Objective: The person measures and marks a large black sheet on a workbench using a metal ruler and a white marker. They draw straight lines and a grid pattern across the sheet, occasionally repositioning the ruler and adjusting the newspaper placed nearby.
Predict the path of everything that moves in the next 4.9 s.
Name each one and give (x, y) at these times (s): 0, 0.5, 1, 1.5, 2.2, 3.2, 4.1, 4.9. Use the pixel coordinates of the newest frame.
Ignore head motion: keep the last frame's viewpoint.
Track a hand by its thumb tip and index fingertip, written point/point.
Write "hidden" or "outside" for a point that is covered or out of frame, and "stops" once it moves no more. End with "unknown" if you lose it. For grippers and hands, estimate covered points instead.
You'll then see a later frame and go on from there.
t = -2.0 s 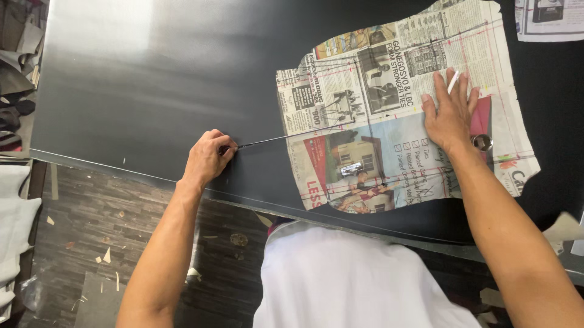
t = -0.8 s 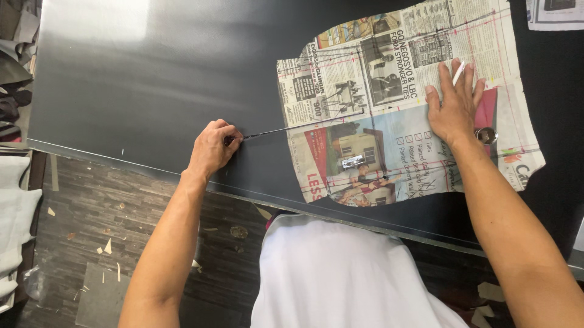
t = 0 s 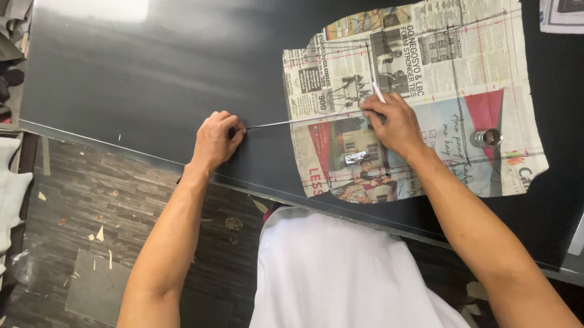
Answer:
black measuring tape: (277, 123) (307, 127) (310, 120) (307, 121) (304, 121) (301, 125) (273, 127) (259, 131)
white marker pencil: (379, 93) (403, 98) (412, 110) (416, 113) (407, 157) (423, 155) (434, 148) (429, 145)
left hand: (242, 132)/(240, 129) (295, 131)/(292, 127) (299, 122)/(299, 109) (297, 124)/(298, 109) (294, 124)/(295, 108) (292, 128)/(293, 112) (261, 131)/(263, 128) (242, 135)/(245, 131)
right hand: (365, 116)/(362, 105) (381, 118)/(379, 104) (385, 122)/(398, 94) (391, 123)/(403, 94) (377, 172)/(390, 141) (394, 162)/(405, 137) (406, 154)/(415, 129) (403, 152)/(410, 127)

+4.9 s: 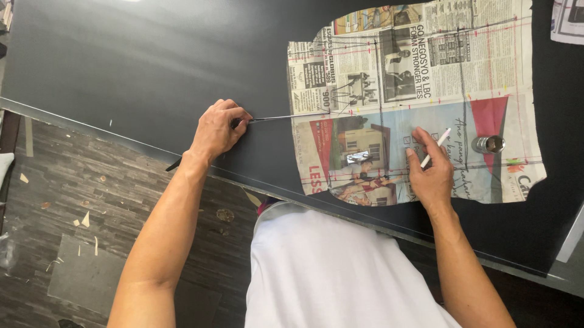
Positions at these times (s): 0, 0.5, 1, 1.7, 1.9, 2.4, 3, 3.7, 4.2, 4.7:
black measuring tape: (263, 119) (266, 120) (282, 117) (285, 117) (286, 116) (287, 117) (289, 119) (277, 123) (280, 120) (263, 114)
white marker pencil: (435, 148) (435, 149) (436, 148) (435, 148) (434, 148) (434, 149) (437, 150) (546, 142) (509, 157) (509, 157)
left hand: (245, 122)/(248, 117) (245, 122)/(249, 117) (273, 119)/(276, 115) (276, 118)/(278, 115) (278, 118)/(280, 114) (277, 117)/(280, 115) (279, 120)/(281, 117) (267, 126)/(270, 119) (269, 123)/(271, 118) (252, 118)/(254, 114)
right hand: (408, 153)/(418, 128) (409, 153)/(418, 130) (409, 153)/(416, 131) (407, 153)/(415, 130) (408, 153)/(415, 131) (407, 153)/(414, 131) (409, 154)/(417, 132) (520, 157)/(531, 129) outside outside

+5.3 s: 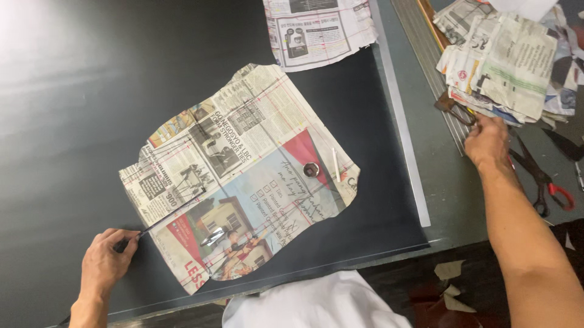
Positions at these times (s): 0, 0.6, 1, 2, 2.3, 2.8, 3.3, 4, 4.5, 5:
black measuring tape: (144, 231) (143, 231) (144, 228) (157, 222) stops
red pencil: hidden (506, 149) (506, 153) (441, 135) (303, 179) (239, 186) (241, 197) (240, 194) (240, 180) (242, 182)
left hand: (135, 241)/(135, 235) (134, 239)/(134, 233) (135, 237)/(136, 230) (147, 231)/(147, 226) stops
right hand: (475, 126)/(476, 117) (513, 158)/(515, 153) (517, 161)/(516, 157) (425, 132)/(432, 134) (288, 175)/(290, 171) (230, 189)/(224, 179) (230, 197)/(220, 186) (228, 191)/(217, 176) (232, 182)/(225, 170) (232, 187)/(231, 183)

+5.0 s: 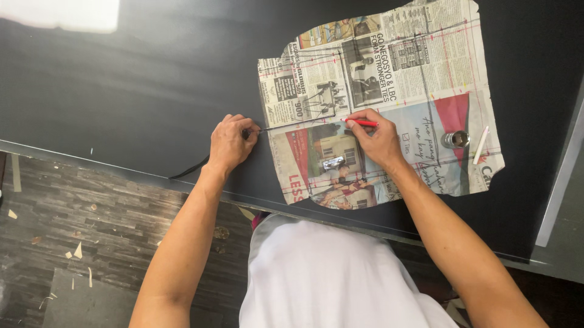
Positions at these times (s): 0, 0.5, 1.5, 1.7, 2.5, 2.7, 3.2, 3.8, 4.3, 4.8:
black measuring tape: (265, 129) (265, 130) (265, 130) (265, 129) (264, 129) (266, 128) (294, 118) (346, 111) (335, 111) (334, 111)
red pencil: (362, 122) (357, 120) (356, 119) (356, 120) (354, 121) (360, 118) (373, 96) (486, 76) (525, 87) (549, 120)
left hand: (255, 133)/(257, 131) (255, 132)/(256, 130) (256, 133)/(257, 130) (255, 133)/(257, 130) (255, 132)/(256, 130) (255, 132)/(257, 130) (277, 125)/(277, 119) stops
right hand: (350, 123)/(349, 118) (347, 122)/(344, 116) (346, 121)/(343, 117) (346, 121)/(344, 116) (345, 121)/(342, 117) (348, 118)/(344, 111) (359, 109)/(356, 101) (468, 90)/(467, 83) (504, 88)/(507, 76) (530, 140)/(533, 112)

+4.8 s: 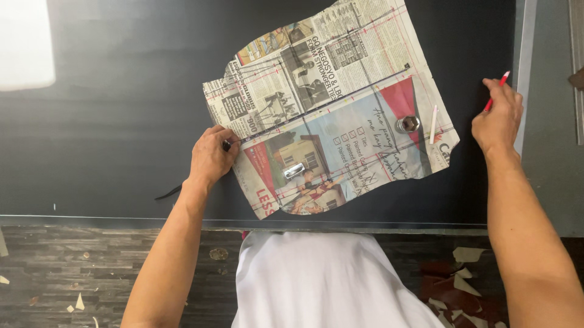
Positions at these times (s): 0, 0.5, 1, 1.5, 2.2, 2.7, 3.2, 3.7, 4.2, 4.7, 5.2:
black measuring tape: (290, 120) (291, 121) (292, 120) (295, 117) (311, 109) (326, 99) (334, 95) (336, 93) (344, 93) (416, 62) (292, 78)
white marker pencil: (433, 124) (433, 124) (454, 116) (447, 87) (447, 50) (464, 36) (469, 34) (473, 34) (475, 37) (484, 35) (493, 34)
left hand: (236, 144)/(235, 142) (237, 144)/(235, 142) (236, 144)/(236, 142) (239, 143)/(238, 140) (250, 135)/(249, 131) (272, 122)/(271, 118) (274, 123)/(272, 119) (275, 122)/(273, 117) (317, 108)/(310, 99) (410, 65)/(404, 65) (284, 92)/(277, 92)
right hand: (488, 111)/(485, 83) (471, 114)/(468, 98) (449, 119)/(451, 111) (432, 83)/(433, 79) (426, 58)/(427, 61) (444, 43)/(444, 47) (445, 43)/(444, 46) (447, 38)/(448, 40) (447, 40)/(450, 44) (452, 40)/(454, 43) (467, 54)/(481, 27)

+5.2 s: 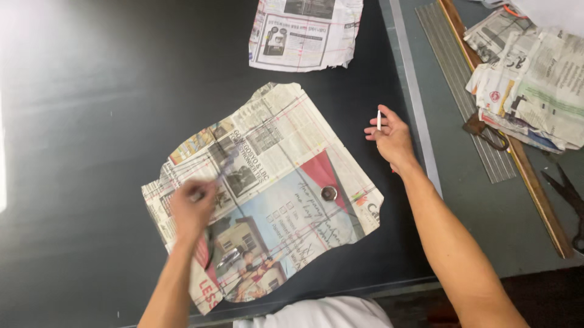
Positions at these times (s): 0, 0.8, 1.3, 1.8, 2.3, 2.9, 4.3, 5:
black measuring tape: (219, 173) (111, 301) (116, 296) (115, 295) (112, 296) (113, 294) (152, 287) outside
white marker pencil: (379, 120) (187, 212) (136, 255) (121, 267) (117, 270) (118, 269) (162, 307) (142, 294)
left hand: (212, 187)/(207, 187) (110, 325)/outside (112, 320)/(111, 323) (112, 321)/(112, 324) (110, 319)/(110, 324) (112, 318)/(112, 323) (155, 285)/(156, 286) outside
right hand: (372, 130)/(378, 108) (183, 218)/(176, 212) (130, 262)/(132, 261) (119, 274)/(118, 272) (108, 277)/(108, 273) (108, 277)/(109, 273) (149, 318)/(153, 312) (133, 300)/(134, 296)

